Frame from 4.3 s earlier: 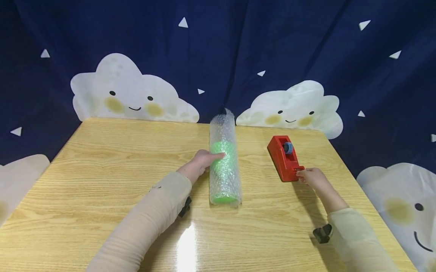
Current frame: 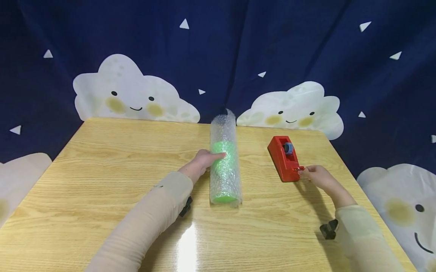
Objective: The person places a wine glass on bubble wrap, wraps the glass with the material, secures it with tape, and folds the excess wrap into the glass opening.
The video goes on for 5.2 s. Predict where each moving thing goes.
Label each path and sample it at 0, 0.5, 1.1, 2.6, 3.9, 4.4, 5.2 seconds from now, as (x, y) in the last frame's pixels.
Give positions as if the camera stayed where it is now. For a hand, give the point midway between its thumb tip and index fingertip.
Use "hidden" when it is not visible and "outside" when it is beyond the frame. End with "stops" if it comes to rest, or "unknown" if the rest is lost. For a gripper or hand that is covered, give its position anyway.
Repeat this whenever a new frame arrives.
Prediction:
piece of clear tape: (298, 170) (299, 170) (303, 179) (228, 142) (225, 145) (230, 145) hidden
right hand: (304, 175) (305, 175) (302, 183) (228, 141) (226, 144) (231, 144) (235, 146)

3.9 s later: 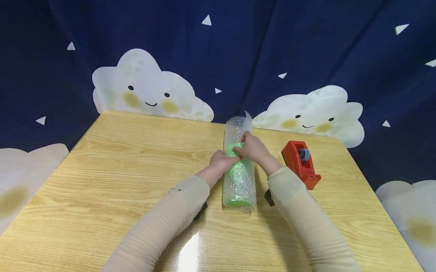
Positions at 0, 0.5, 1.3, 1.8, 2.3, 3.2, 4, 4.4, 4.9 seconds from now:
green glass in bubble wrap: (239, 165) (239, 165) (240, 165) (240, 165) (241, 166) (240, 165) (239, 158) (244, 152) (246, 146)
left hand: (236, 155) (236, 155) (236, 155) (235, 155) (236, 155) (235, 158) (232, 148) (236, 144) (238, 145)
right hand: (240, 146) (245, 146) (249, 149) (251, 154) (251, 154) (248, 158) (250, 155) (253, 148) (254, 147)

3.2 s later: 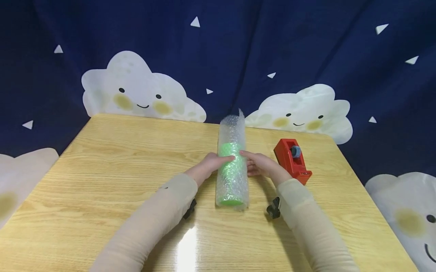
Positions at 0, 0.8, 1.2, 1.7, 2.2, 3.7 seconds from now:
green glass in bubble wrap: (232, 164) (231, 158) (236, 151) (238, 145) (237, 145) (236, 148)
left hand: (228, 157) (225, 148) (228, 143) (229, 144) (227, 142) (226, 138)
right hand: (241, 157) (242, 154) (245, 146) (245, 146) (243, 147) (248, 136)

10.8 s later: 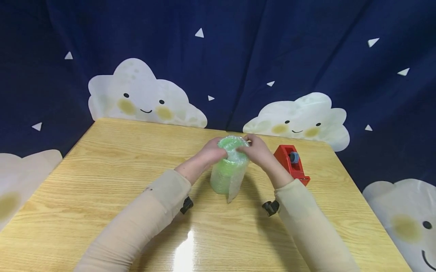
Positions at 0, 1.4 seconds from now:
green glass in bubble wrap: (230, 166) (223, 153)
left hand: (228, 151) (222, 136)
right hand: (240, 147) (234, 139)

